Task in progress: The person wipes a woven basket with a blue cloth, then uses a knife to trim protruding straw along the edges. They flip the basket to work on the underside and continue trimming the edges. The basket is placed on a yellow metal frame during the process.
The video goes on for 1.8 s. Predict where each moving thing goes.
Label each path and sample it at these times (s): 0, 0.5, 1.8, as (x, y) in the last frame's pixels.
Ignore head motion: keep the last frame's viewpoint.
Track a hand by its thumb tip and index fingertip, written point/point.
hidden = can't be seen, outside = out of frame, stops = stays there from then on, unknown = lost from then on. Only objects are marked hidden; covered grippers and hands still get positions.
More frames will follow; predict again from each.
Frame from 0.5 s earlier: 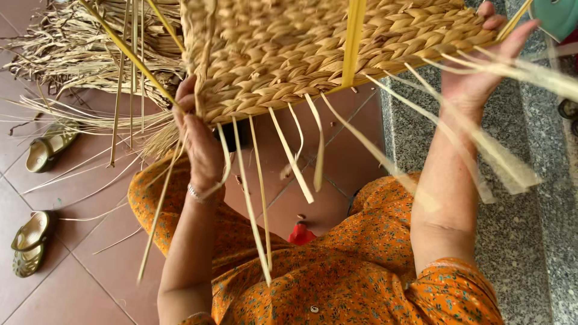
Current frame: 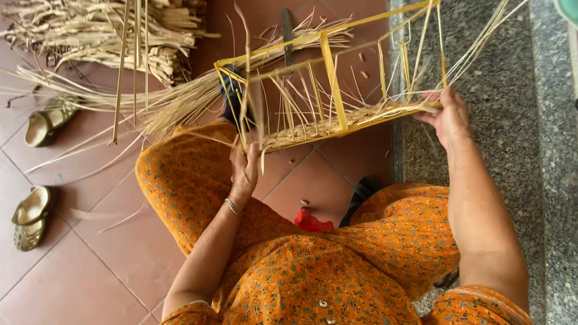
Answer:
partly woven basket with yellow metal frame: (334, 95) (333, 102) (317, 127)
left hand: (254, 146)/(253, 146) (250, 138)/(257, 148) (203, 161)/(217, 161)
right hand: (451, 88)/(433, 100) (436, 89)/(426, 101) (280, 164)/(282, 155)

